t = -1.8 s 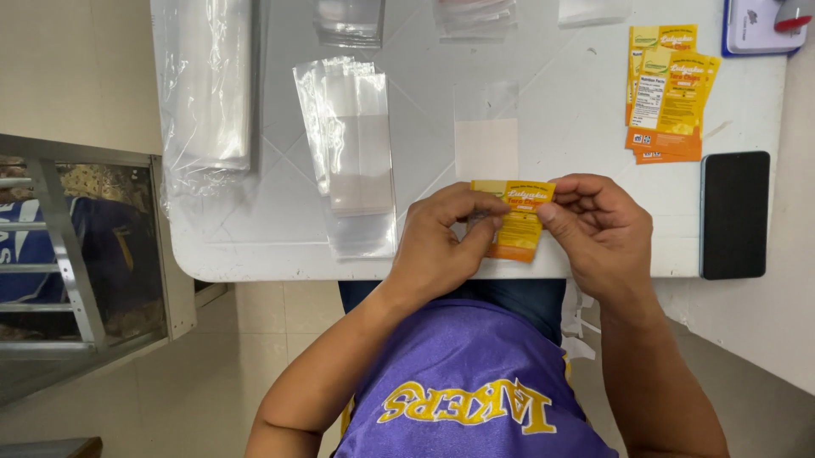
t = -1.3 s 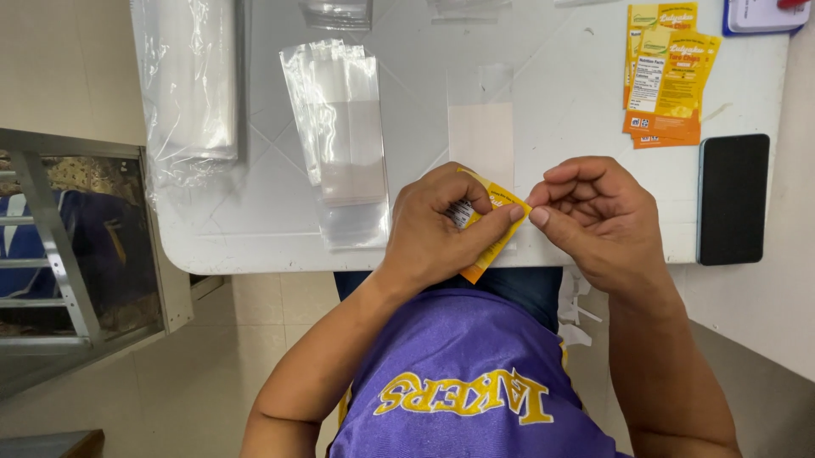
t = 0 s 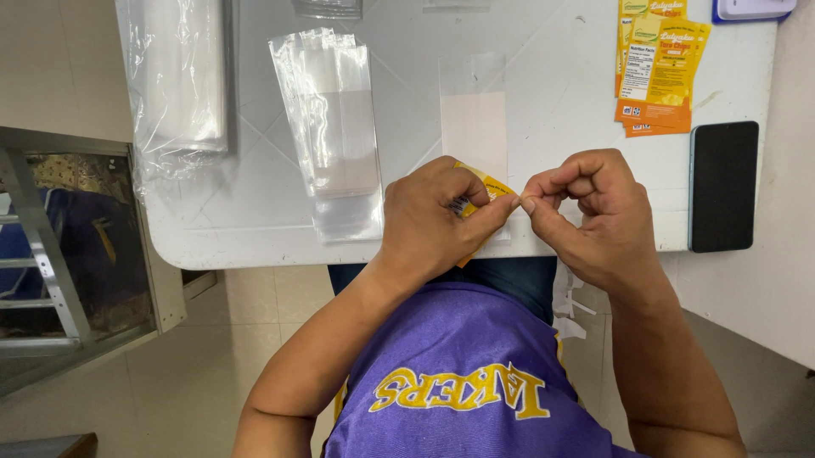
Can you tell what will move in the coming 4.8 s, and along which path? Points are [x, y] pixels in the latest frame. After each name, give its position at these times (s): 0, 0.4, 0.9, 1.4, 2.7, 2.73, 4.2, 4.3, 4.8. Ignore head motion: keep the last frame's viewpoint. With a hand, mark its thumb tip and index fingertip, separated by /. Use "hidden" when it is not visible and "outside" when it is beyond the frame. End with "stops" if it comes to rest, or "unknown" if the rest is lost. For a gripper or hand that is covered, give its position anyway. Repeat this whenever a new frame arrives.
yellow-orange chips label: [471, 214] [473, 204] [480, 196] [501, 148] [500, 173] [503, 180] [475, 136] stops
left hand: [512, 196]/[479, 211] [513, 187]/[477, 207] [512, 193]/[482, 205] [524, 191]/[533, 187] [507, 186]/[504, 166] [503, 186]/[479, 150] [473, 160]/[464, 117] stops
right hand: [526, 203]/[560, 184] [527, 197]/[561, 180] [532, 197]/[569, 177] [544, 182]/[582, 165] [506, 192]/[489, 202] [508, 191]/[490, 201] [502, 154]/[512, 154] stops

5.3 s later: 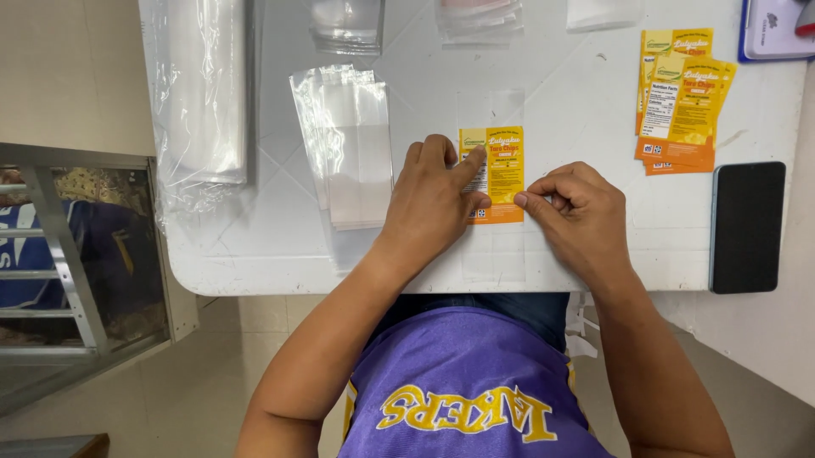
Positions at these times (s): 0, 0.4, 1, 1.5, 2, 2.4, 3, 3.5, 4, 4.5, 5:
yellow-orange chips label: [492, 174] [492, 175] [492, 176] [494, 157] [498, 185] [505, 189] [510, 170] [513, 173] [565, 99] outside outside
clear plastic bag: [492, 184] [492, 184] [492, 184] [492, 184] [492, 184] [518, 208] [518, 190] [521, 192] [580, 112] outside outside
white label backing paper: hidden hidden hidden [509, 190] [458, 335] [433, 263] [598, 369] [608, 387] hidden hidden hidden
clear plastic bag: hidden hidden hidden hidden hidden hidden [359, 183] [359, 183] [359, 183] [356, 183] [373, 202]
left hand: [490, 198]/[479, 152] [489, 199]/[480, 153] [481, 199]/[482, 149] [508, 175]/[462, 111] [430, 331]/[425, 290] [401, 240]/[395, 233] [573, 355]/[580, 343] [550, 355]/[556, 349] [386, 246]/[388, 238] [373, 295]/[352, 240] [354, 297]/[365, 269]
right hand: [523, 193]/[530, 193] [519, 192]/[530, 193] [517, 118]/[521, 122] [507, 138]/[495, 132] [456, 226]/[498, 147] [481, 233]/[491, 203] [507, 203]/[507, 189] [504, 222]/[507, 192] [645, 141]/[637, 134] [423, 46]/outside [675, 126]/[718, 128]

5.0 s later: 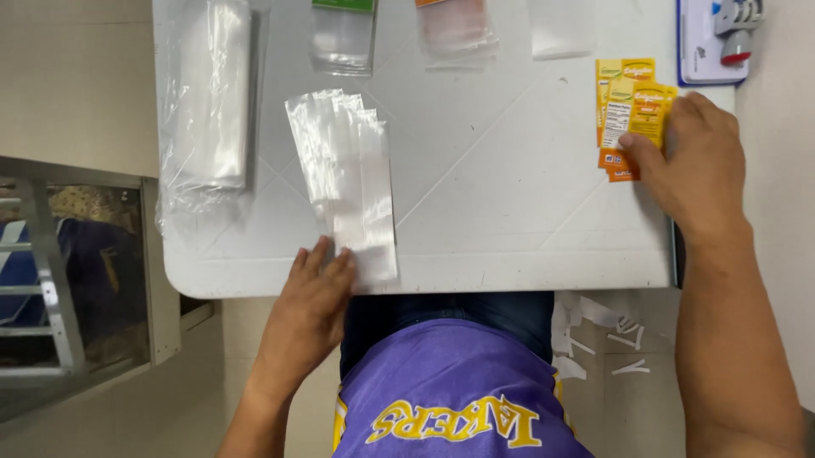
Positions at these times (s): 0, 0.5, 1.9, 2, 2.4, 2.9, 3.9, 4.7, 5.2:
yellow-orange chips label: [638, 127] [651, 111] [460, 245] [460, 247] [459, 250] [459, 242] [459, 239] [474, 198] [477, 189]
clear plastic bag: [364, 204] [485, 184] [479, 178] stops
left hand: [344, 292]/[355, 264] [484, 280]/[480, 250] [494, 233]/[469, 232] [494, 235]/[470, 233] [497, 236]/[472, 235] [499, 237]/[470, 240] [495, 234]/[470, 242] [486, 229]/[484, 222] [494, 228]/[499, 232]
right hand: [630, 136]/[667, 138] [663, 124]/[679, 107] [512, 238]/[522, 216] [513, 238]/[525, 218] [510, 240]/[529, 223] [509, 239]/[525, 226] [510, 240]/[529, 225] [526, 222]/[558, 208] [511, 229]/[543, 224]

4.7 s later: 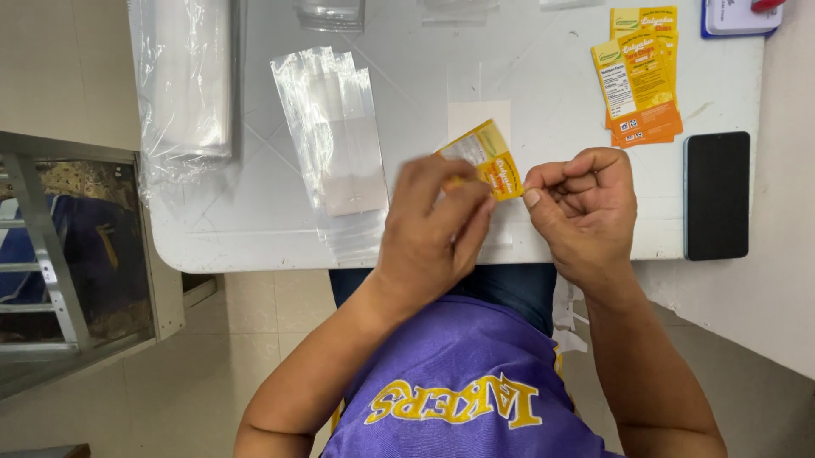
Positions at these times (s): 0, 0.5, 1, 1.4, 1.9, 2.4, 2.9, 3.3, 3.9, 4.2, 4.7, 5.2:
yellow-orange chips label: [478, 165] [480, 156] [474, 154] [475, 155] [485, 159] [477, 155] [482, 152] [502, 158] [570, 227] [471, 172] [493, 223] [497, 204]
left hand: [489, 197]/[487, 190] [498, 197]/[503, 201] [498, 195]/[500, 201] [497, 195]/[494, 204] [503, 202]/[501, 212] [508, 199]/[505, 205] [505, 198]/[505, 206] [499, 201]/[499, 205] [474, 209]/[477, 220] [474, 210]/[474, 219] [471, 198]/[475, 202] [492, 191]/[481, 176]
right hand: [533, 191]/[568, 175] [517, 199]/[552, 193] [513, 196]/[540, 198] [513, 198]/[539, 195] [517, 206]/[552, 193] [521, 204]/[551, 190] [517, 201]/[555, 186] [523, 195]/[564, 176] [621, 150]/[604, 142] [565, 243]/[553, 157] [489, 206]/[482, 201] [497, 203]/[481, 207]

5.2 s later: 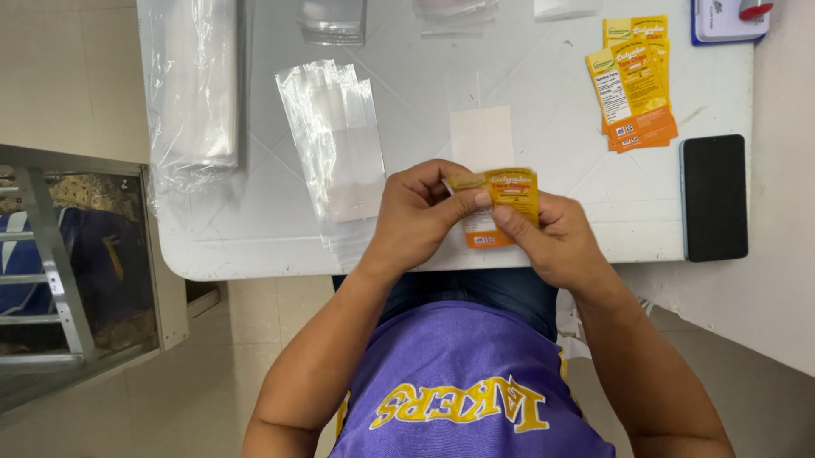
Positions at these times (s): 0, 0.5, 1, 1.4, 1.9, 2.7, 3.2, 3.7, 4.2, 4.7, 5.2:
yellow-orange chips label: [497, 207] [486, 156] [486, 150] [484, 151] [484, 152] [484, 154] [489, 155] [487, 133] [483, 150] stops
white label backing paper: hidden hidden hidden hidden hidden hidden hidden [492, 150] [485, 214] [490, 271] [578, 324]
left hand: [492, 195]/[480, 180] [463, 164]/[455, 114] [465, 160]/[475, 125] [473, 155]/[472, 123] [473, 155]/[471, 125] [471, 155]/[472, 126] [470, 165]/[470, 110] [484, 144]/[438, 74] [464, 228]/[448, 186] [464, 288]/[480, 259] [538, 336]/[554, 329]
right hand: [496, 206]/[481, 210] [502, 176]/[514, 175] [507, 169]/[520, 170] [509, 165]/[522, 170] [509, 165]/[522, 169] [511, 149]/[529, 149] [509, 105]/[503, 99] [506, 117]/[498, 104] [496, 123]/[498, 105] [456, 191]/[502, 109] [454, 198]/[503, 110]

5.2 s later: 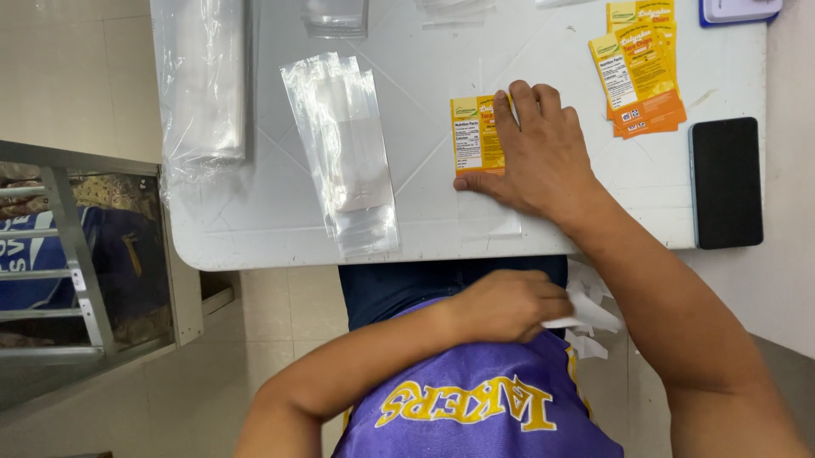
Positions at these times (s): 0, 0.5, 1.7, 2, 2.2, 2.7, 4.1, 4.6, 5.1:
yellow-orange chips label: [484, 142] [486, 141] outside outside outside outside hidden hidden hidden
clear plastic bag: [485, 151] [488, 149] outside outside outside outside hidden hidden hidden
white label backing paper: [583, 312] [599, 323] hidden hidden hidden hidden hidden hidden hidden
yellow-orange chips label: [635, 76] [635, 76] [635, 76] [635, 76] [635, 76] [636, 78] [507, 175] [444, 172] [457, 206]
clear plastic bag: [362, 167] [362, 167] [362, 167] [362, 167] [362, 167] [363, 181] [469, 136] stops
left hand: [543, 324]/[559, 317] [571, 312]/[569, 298] outside [455, 18]/[456, 1] [437, 84]/[444, 66] [385, 266]/[381, 225] [486, 180]/[458, 190] [438, 169]/[432, 164] [486, 184]/[464, 187]
right hand: [456, 186]/[503, 96] [462, 169]/[503, 102] [565, 146]/[569, 146] [570, 142]/[571, 145] [575, 137]/[577, 139] [615, 107]/[676, 109] [514, 190]/[519, 180] [492, 196]/[497, 169] [504, 202]/[507, 181]

